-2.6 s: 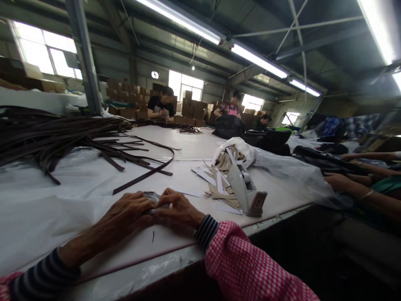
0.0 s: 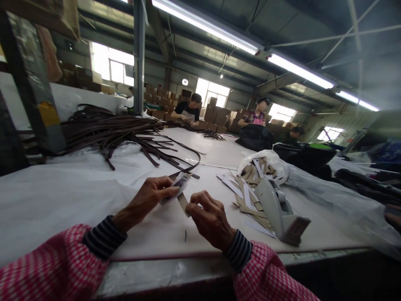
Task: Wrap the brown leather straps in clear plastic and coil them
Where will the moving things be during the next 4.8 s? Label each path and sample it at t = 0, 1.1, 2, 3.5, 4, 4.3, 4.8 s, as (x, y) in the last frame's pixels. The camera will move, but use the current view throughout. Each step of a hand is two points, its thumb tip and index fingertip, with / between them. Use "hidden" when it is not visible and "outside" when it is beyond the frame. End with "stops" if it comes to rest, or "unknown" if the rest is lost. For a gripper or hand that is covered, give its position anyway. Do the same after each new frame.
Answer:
coiled brown strap in clear plastic: (176, 186) (179, 210) (183, 205) (182, 199) (196, 184) (194, 185) (195, 188)
thin white and tan card strip: (184, 204) (184, 203) hidden (208, 207) stops
left hand: (180, 188)/(178, 193) (181, 203)/(178, 201) (188, 212)/(188, 212) (184, 207)/(180, 207) (201, 185)/(197, 191) (197, 190)/(193, 192) (199, 195)/(191, 191)
right hand: (193, 208)/(186, 213) (182, 209)/(181, 204) (189, 203)/(186, 208) unknown

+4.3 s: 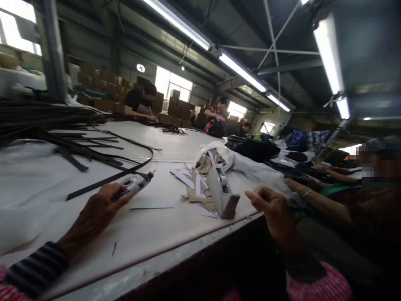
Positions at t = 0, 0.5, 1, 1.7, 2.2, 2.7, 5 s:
piece of clear tape: hidden (232, 192) (236, 205) (170, 203) (137, 194) hidden hidden
left hand: (133, 191)/(130, 195) (136, 196)/(131, 194) (137, 195)/(132, 194) (138, 196)/(136, 198) (138, 199)/(135, 200) (137, 193)/(132, 201) unknown
right hand: (246, 195)/(258, 207) (234, 191)/(236, 195) (236, 204)/(238, 209) (170, 203)/(178, 213) (137, 193)/(145, 202) (138, 188)/(143, 206) (168, 221)/(164, 227)

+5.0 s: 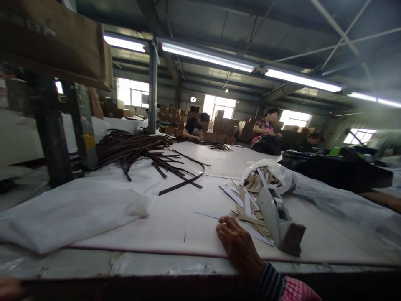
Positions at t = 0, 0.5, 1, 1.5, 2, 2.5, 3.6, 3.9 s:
thin white and tan card strip: (207, 215) (207, 215) (205, 213) (209, 198) (234, 190) (239, 189) hidden hidden
bare brown leather strap: (203, 171) (203, 171) (171, 159) (197, 179) (202, 184) (200, 180) (218, 205) (200, 129)
right hand: (221, 230)/(218, 235) (222, 233)/(215, 221) (219, 219)/(216, 217) (219, 202)/(217, 205) (240, 192)/(238, 195) (244, 194)/(243, 196) (220, 213)/(227, 217) (178, 124)/(179, 129)

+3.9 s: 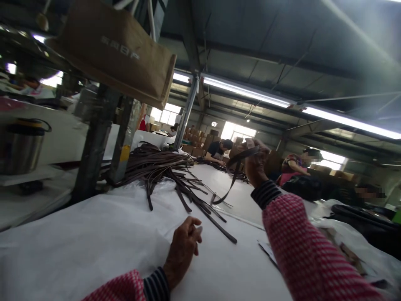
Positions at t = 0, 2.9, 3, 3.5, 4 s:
bare brown leather strap: (239, 159) (216, 182) stops
left hand: (205, 224)/(203, 226) (210, 247)/(206, 248) (210, 248)/(206, 249) (206, 247)/(203, 245) outside/(252, 300)

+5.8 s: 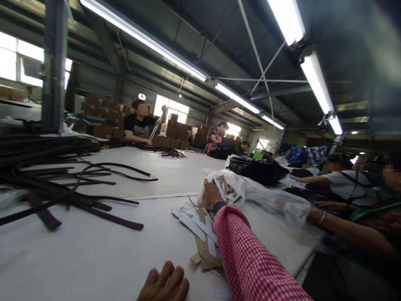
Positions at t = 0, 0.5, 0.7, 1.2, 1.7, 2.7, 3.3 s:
brown strap in clear plastic sleeve: hidden (153, 124) (153, 124) (153, 124) (153, 124) (155, 261) (154, 271)
right hand: (201, 191)/(203, 185) (206, 190)/(207, 186) (206, 190)/(208, 185) (200, 200)/(201, 194) (147, 221)/(156, 225) outside outside

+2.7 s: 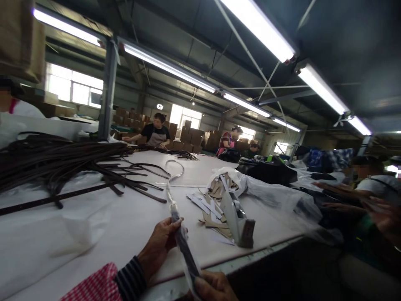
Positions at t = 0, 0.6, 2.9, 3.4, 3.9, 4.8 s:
brown strap in clear plastic sleeve: (176, 219) (175, 226) (170, 218) (206, 235) (241, 249) (241, 254)
left hand: (184, 221)/(183, 221) (184, 215)/(182, 217) (169, 199)/(170, 196) (208, 227)/(205, 222) (243, 242)/(236, 260) (259, 264)/(242, 279)
right hand: (197, 277)/(192, 298) (195, 257)/(187, 277) unknown

